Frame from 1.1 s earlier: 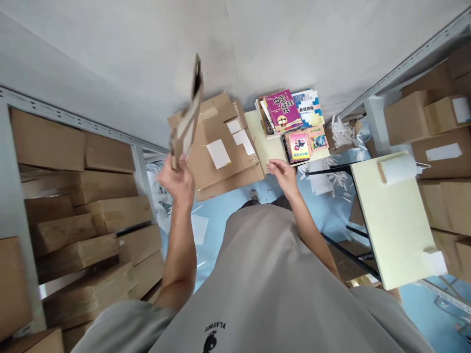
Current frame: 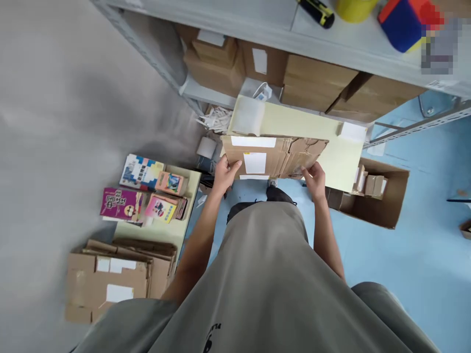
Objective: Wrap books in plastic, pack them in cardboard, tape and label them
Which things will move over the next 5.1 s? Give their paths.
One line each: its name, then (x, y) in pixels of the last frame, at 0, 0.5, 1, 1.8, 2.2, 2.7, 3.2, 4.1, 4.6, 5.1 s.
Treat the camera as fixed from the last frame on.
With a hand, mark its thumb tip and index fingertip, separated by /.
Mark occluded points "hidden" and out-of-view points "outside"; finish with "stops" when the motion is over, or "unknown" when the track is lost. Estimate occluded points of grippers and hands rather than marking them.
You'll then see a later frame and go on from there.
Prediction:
small cardboard box with white labels: (271, 158) (309, 125) (307, 124) (312, 128) (312, 130) (317, 123) (312, 132) stops
left hand: (241, 161)/(236, 156) (276, 139)/(278, 135) (282, 130)/(276, 134) (286, 131)/(278, 135) (282, 133)/(278, 134) (285, 145)/(287, 136) (286, 140)/(284, 129) (289, 134)/(287, 136) (287, 132)/(286, 135) (288, 126)/(286, 129)
right hand: (301, 167)/(303, 167) (321, 143)/(319, 139) (326, 134)/(318, 136) (326, 135)/(322, 139) (326, 134)/(324, 138) (327, 147)/(324, 140) (326, 143)/(330, 132) (326, 143)/(321, 144) (326, 142)/(319, 144) (325, 141)/(320, 140)

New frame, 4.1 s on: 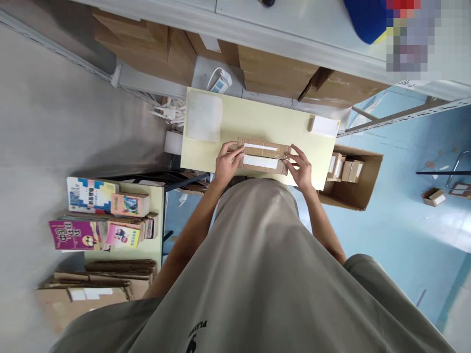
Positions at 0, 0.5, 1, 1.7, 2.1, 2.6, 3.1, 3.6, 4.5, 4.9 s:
small cardboard box with white labels: (262, 157) (262, 156) (261, 153) (260, 153) (250, 143) stops
blue and orange tape dispenser: (374, 16) (374, 16) (374, 16) (374, 16) (374, 16) outside (290, 111) (267, 135) (257, 163) (261, 159)
left hand: (244, 151)/(245, 148) (241, 148)/(244, 146) (240, 143)/(242, 142) (240, 144)/(241, 144) (243, 116)/(242, 113) (340, 57)/(336, 42) (273, 144)/(267, 138) (257, 161)/(253, 155) (240, 145)/(239, 149) (230, 145)/(234, 152)
right hand: (284, 161)/(282, 155) (284, 159)/(281, 155) (284, 156)/(282, 149) (284, 156)/(280, 150) (305, 133)/(301, 122) (361, 17)/(370, 4) (284, 135)/(286, 127) (260, 155)/(263, 143) (257, 176)/(270, 167) (257, 169)/(278, 164)

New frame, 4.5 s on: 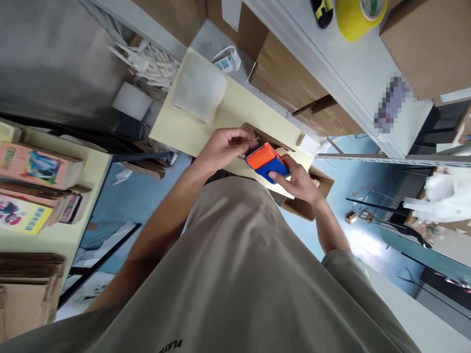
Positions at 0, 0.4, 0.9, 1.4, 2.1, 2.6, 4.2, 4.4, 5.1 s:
small cardboard box with white labels: (258, 139) (258, 139) (258, 139) (251, 146) (249, 147) (253, 141) (254, 148) (255, 149) (250, 150)
blue and orange tape dispenser: (266, 163) (272, 160) (275, 146) (264, 142) (264, 148) (263, 149) (268, 162) (272, 162) (297, 177)
left hand: (256, 140)/(249, 144) (241, 136)/(239, 144) (235, 133)/(230, 143) (238, 135)/(233, 142) (255, 160)/(251, 131) (254, 152)/(250, 146) (240, 135)/(238, 139) (233, 132)/(233, 133) (223, 132)/(223, 137)
right hand: (267, 176)/(275, 170) (273, 169)/(287, 170) (269, 149)/(297, 160) (255, 143)/(286, 157) (255, 151)/(280, 161) (257, 152)/(282, 159) (264, 163)/(269, 163) (268, 164)/(275, 169) (291, 178)/(299, 184)

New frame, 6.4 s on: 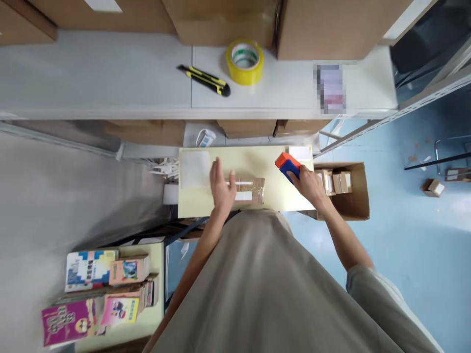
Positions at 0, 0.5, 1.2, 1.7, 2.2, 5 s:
small cardboard box with white labels: (247, 191) (247, 191) (240, 189) (242, 188) (245, 169) (242, 175)
blue and orange tape dispenser: (289, 167) (292, 76) (296, 90) stops
left hand: (234, 170)/(223, 156) (300, 119)/(302, 93) (227, 190)/(220, 188) (220, 186)/(223, 196) (228, 198)/(229, 192) (208, 182)/(209, 175)
right hand: (290, 172)/(297, 172) (292, 91)/(294, 83) (256, 190)/(260, 184) (262, 185)/(259, 190) (271, 188)/(266, 188) (205, 163)/(209, 172)

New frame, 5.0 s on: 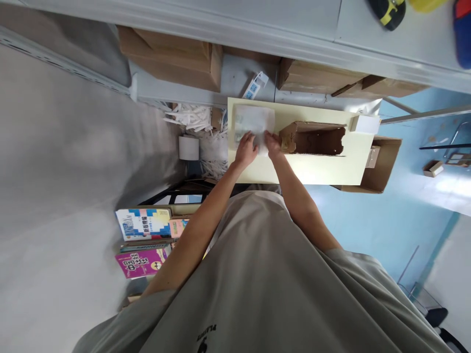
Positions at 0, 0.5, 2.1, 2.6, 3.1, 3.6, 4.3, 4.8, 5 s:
small cardboard box with white labels: (313, 138) (313, 138) (313, 138) (313, 138) (313, 138) (313, 138) (308, 140) (304, 143) (301, 143)
book wrapped in white plastic: (254, 127) (265, 125) (346, 137) (319, 144) (305, 147) (307, 140) stops
left hand: (258, 145)/(258, 137) (265, 147)/(256, 131) (338, 137)/(346, 134) (315, 147)/(318, 143) (298, 147)/(303, 144) (285, 143)/(289, 132) (295, 145)/(295, 124) (298, 143)/(297, 135) (290, 141)/(290, 135)
right hand: (262, 122)/(263, 134) (275, 136)/(272, 148) unknown

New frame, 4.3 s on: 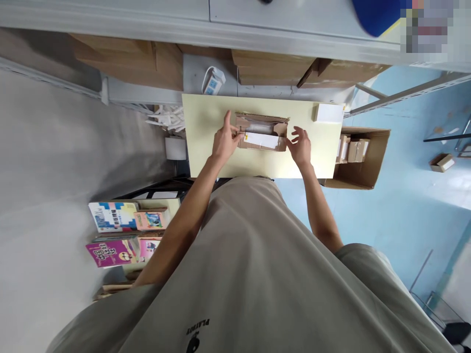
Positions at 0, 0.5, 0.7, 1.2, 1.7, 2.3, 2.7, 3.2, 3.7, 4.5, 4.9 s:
blue and orange tape dispenser: (380, 15) (380, 15) (380, 15) (380, 15) (380, 15) (380, 15) (380, 15) (380, 15) (380, 15) (318, 81) (267, 134)
left hand: (243, 138)/(240, 116) (244, 135)/(244, 127) (240, 135)/(241, 129) (240, 130)/(241, 128) (242, 131)/(243, 128) (238, 132)/(243, 130) (238, 130)/(242, 130) (236, 131)/(240, 133) (252, 121)/(253, 120) (308, 112)/(300, 106) (261, 158)/(260, 155)
right hand: (283, 139)/(287, 125) (284, 141)/(280, 134) (283, 141)/(279, 136) (280, 136)/(279, 134) (280, 134)/(281, 134) (282, 135)/(284, 136) (283, 134)/(284, 136) (284, 132)/(280, 133) (300, 116)/(294, 116) (319, 100)/(315, 87) (261, 148)/(269, 145)

